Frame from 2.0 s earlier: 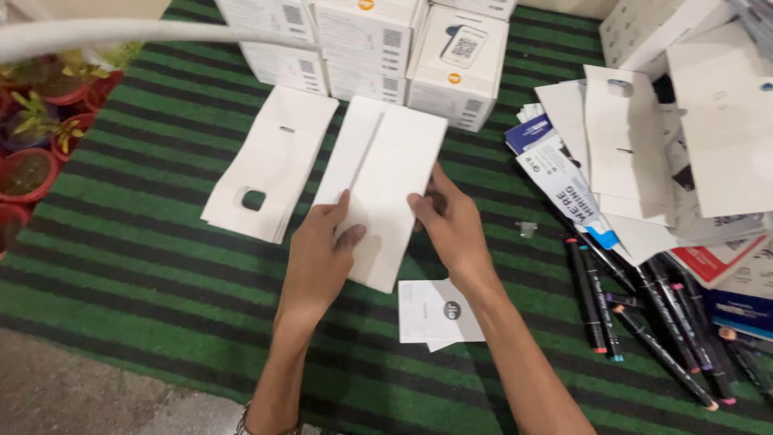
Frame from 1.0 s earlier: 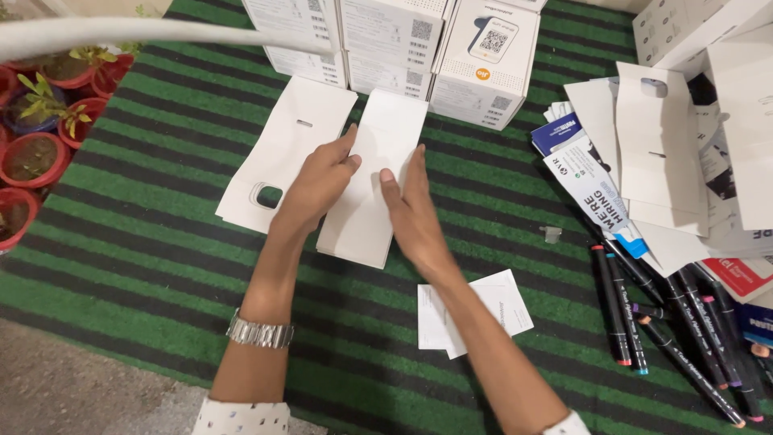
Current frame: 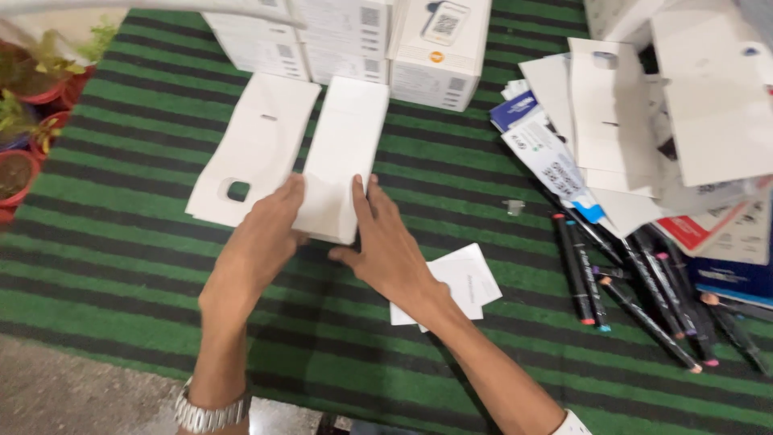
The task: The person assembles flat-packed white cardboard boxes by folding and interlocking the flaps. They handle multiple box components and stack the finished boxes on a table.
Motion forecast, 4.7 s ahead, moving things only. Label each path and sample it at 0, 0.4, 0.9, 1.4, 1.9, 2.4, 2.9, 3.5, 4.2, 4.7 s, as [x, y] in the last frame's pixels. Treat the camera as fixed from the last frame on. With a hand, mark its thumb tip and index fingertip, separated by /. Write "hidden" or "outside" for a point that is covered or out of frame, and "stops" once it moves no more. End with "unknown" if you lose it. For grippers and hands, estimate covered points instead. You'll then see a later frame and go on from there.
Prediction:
T-shaped white cardboard insert: [715, 91] [715, 91] [720, 104] [542, 165] [484, 188] [476, 199] stops
T-shaped white cardboard insert: [550, 91] [550, 91] [550, 91] [550, 91] [550, 91] [555, 77] [491, 188] [472, 136] [508, 157] [484, 148]
pair of white inserts with cutouts: [611, 116] [611, 116] [611, 116] [611, 116] [599, 122] [595, 94] [511, 142] [573, 138] [621, 138] [639, 140]
left hand: [305, 227]/[303, 170] [500, 210]/[504, 169] [581, 221]/[582, 193] [499, 147]/[488, 125] [450, 164]/[440, 163] [456, 142]/[451, 113] [507, 154]/[513, 148] [504, 158]/[495, 145] [491, 141]/[487, 130] [486, 137]/[473, 130]
right hand: [330, 254]/[360, 176] [587, 198]/[624, 147] [672, 180]/[718, 138] [510, 254]/[561, 191] [546, 169]/[629, 127] [581, 159]/[613, 121] [510, 220]/[541, 161] [620, 178]/[620, 166] [634, 174]/[624, 165] [660, 168]/[639, 158]

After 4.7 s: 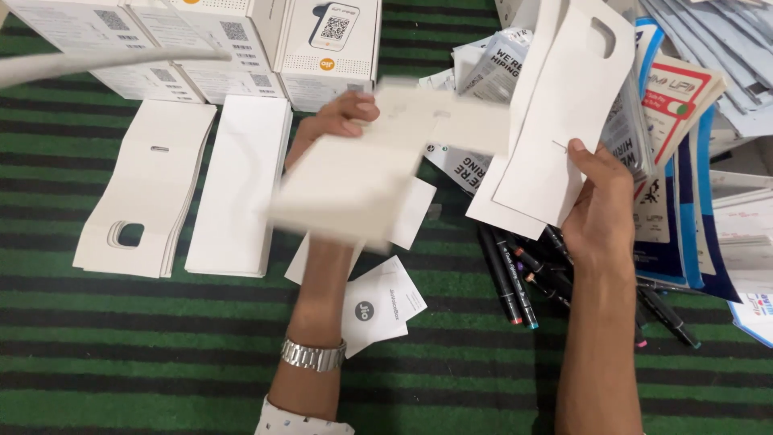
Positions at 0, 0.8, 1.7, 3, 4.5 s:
stack of white inserts with cutouts: [145, 187] [145, 187] [145, 187] [145, 187] [166, 180]
T-shaped white cardboard insert: [405, 211] [405, 211] [314, 306] [359, 136] [359, 136]
T-shaped white cardboard insert: [374, 157] [379, 210] [357, 209] [120, 311] [120, 311]
pair of white inserts with cutouts: [556, 118] [529, 133] [520, 125] [172, 258] [153, 179]
left hand: [376, 145]/[363, 139] [360, 197]/[344, 161] [346, 201]/[339, 174] [56, 223]/outside [217, 203]/[139, 158]
right hand: [578, 146]/[562, 136] [544, 156]/[554, 141] [540, 149]/[536, 136] [267, 240]/[229, 186] [263, 192]/[284, 148]

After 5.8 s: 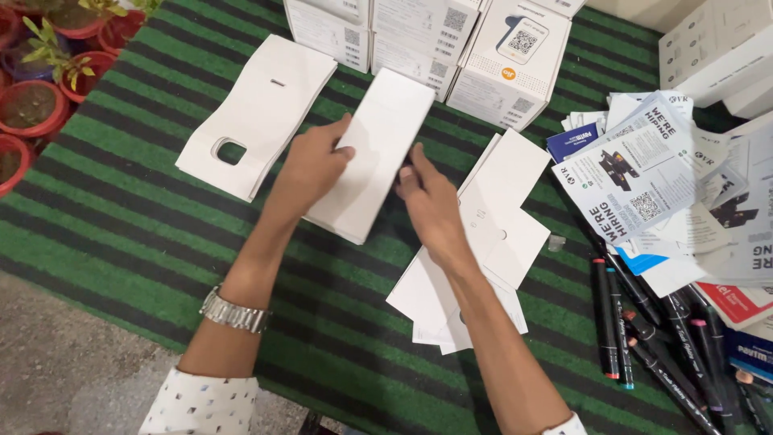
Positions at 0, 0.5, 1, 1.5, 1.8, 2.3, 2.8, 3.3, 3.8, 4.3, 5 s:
stack of plain white cards: [372, 155] [368, 142] [350, 151] stops
T-shaped white cardboard insert: [486, 155] [486, 155] [459, 229] [480, 186] [420, 209] [419, 196] hidden hidden hidden hidden hidden
T-shaped white cardboard insert: [481, 227] [481, 227] [464, 228] [488, 188] [423, 210] [421, 196] [423, 197] [406, 205] stops
small white Jio leaflets: [457, 329] [457, 329] [457, 329] [457, 329] [457, 329] [457, 329] [457, 329] [457, 329] [502, 325] [522, 327] [566, 270]
loose hiring flyers: [630, 172] [630, 172] [630, 172] [630, 172] [630, 172] [630, 172] [630, 172] [630, 172] [630, 172] [630, 172] [660, 181]
left hand: [349, 151]/[345, 114] [357, 150]/[363, 109] [476, 188]/[461, 173] [490, 149]/[494, 116] [415, 174]/[409, 138] [424, 227]/[411, 172] [420, 239]/[412, 177] [543, 293]/[546, 248] [568, 304]/[557, 255] [495, 338]/[491, 285] [520, 257]/[523, 221]
right hand: [408, 169]/[417, 146] [432, 193]/[438, 159] [508, 248]/[516, 211] [541, 219]/[569, 181] [482, 223]/[503, 189] [471, 202]/[486, 172] [497, 222]/[514, 185] [641, 330]/[661, 310] [591, 321]/[636, 290] [533, 330]/[549, 301] [625, 267]/[643, 244]

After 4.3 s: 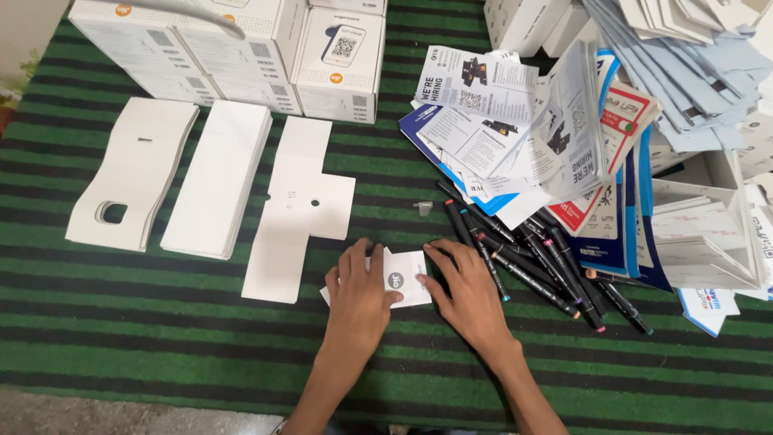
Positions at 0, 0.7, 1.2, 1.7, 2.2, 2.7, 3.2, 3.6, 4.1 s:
small white Jio leaflets: [393, 279] [420, 218] [434, 212] [422, 212] stops
white Jio product box: [519, 24] [519, 24] [519, 24] [519, 24] [519, 24] outside [489, 34] [457, 51] [470, 87]
loose hiring flyers: [473, 121] [479, 114] [479, 110] [472, 131] [489, 134] [481, 91] [480, 100] stops
left hand: [398, 295]/[380, 250] [403, 216]/[395, 184] [422, 189]/[410, 149] [464, 121]/[448, 91] [476, 98]/[469, 66] [470, 63]/[463, 31] [426, 5]/[441, 21] [432, 18]/[421, 19] [425, 20]/[430, 40]
right hand: [422, 277]/[428, 248] [485, 197]/[497, 172] [486, 184]/[497, 169] [477, 89]/[495, 63] [506, 42]/outside outside [470, 79]/[502, 11] [467, 87]/[495, 39] [527, 63]/[511, 80]

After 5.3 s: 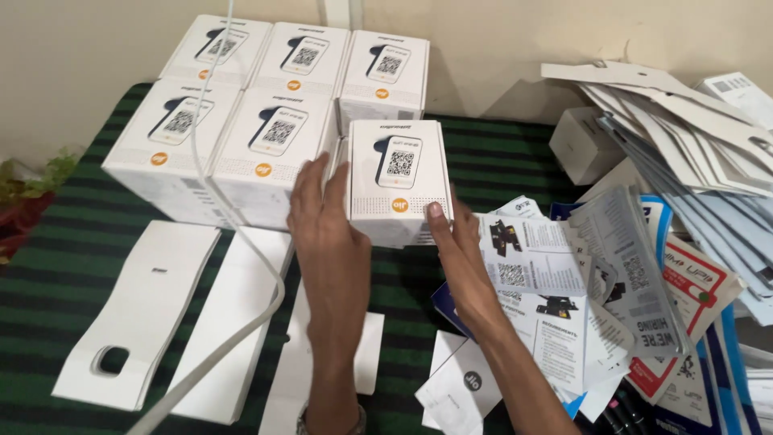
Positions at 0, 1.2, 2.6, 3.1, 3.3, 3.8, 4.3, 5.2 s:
white Jio product box: [399, 179] [370, 164] stops
white Jio product box: hidden hidden [675, 264] [685, 272] [689, 289] [560, 255] [528, 275] [535, 209]
bundle of colourful flyers and sleeves: [658, 296] [658, 296] [553, 337] [517, 355] stops
loose hiring flyers: [531, 284] [531, 284] [531, 284] [531, 284] [531, 284] [531, 284] [531, 284] [451, 261]
left hand: [342, 228]/[341, 169] [324, 221]/[338, 161] [551, 286]/[581, 221] [657, 320]/[630, 238] [639, 318]/[593, 236] [499, 288]/[489, 241] [426, 243]/[470, 242] [469, 252]/[455, 219]
right hand: [433, 211]/[456, 198] [411, 220]/[451, 174] [694, 321]/[760, 294] [667, 308]/[753, 279] [741, 313]/outside [646, 329]/[645, 262] [558, 331]/[600, 299] [545, 245]/[588, 203]

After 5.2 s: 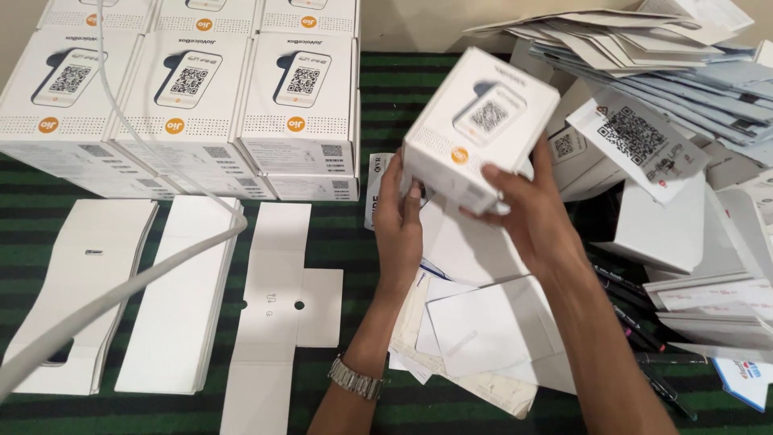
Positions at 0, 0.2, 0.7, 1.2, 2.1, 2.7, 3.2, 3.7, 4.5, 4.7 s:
white Jio product box: [478, 130] [450, 69] [409, 65] [398, 52] [396, 62] stops
white Jio product box: [580, 147] [580, 147] [580, 147] [580, 147] [580, 147] [595, 142] [607, 190] [541, 232] [654, 216] [599, 201]
pile of flat blue and white cardboard: [646, 63] [646, 63] [646, 63] [646, 63] [646, 63] [646, 63] [646, 63] [527, 112] [509, 130] [518, 98]
bundle of colourful flyers and sleeves: [477, 302] [477, 302] [477, 302] [477, 302] [466, 262] [483, 268] [495, 283] [495, 329] stops
loose hiring flyers: [380, 187] [403, 174] [412, 163] [413, 163] [397, 205] [420, 215] stops
left hand: [417, 188]/[402, 155] [408, 193]/[393, 152] [412, 155]/[393, 119] [413, 154]/[396, 131] [433, 159]/[428, 157] [483, 191]/[473, 161] [501, 191]/[485, 124] [451, 147]/[467, 122] [462, 213]/[482, 192] [485, 210]/[483, 177]
right hand: [491, 169]/[536, 122] [468, 94]/[495, 63] [424, 104]/[424, 61] [417, 87]/[410, 46] [534, 181]/[584, 129] [576, 159]/[644, 126] [591, 188]/[649, 153] [554, 269]/[558, 230] [720, 217]/[769, 135] [692, 173]/[679, 124]

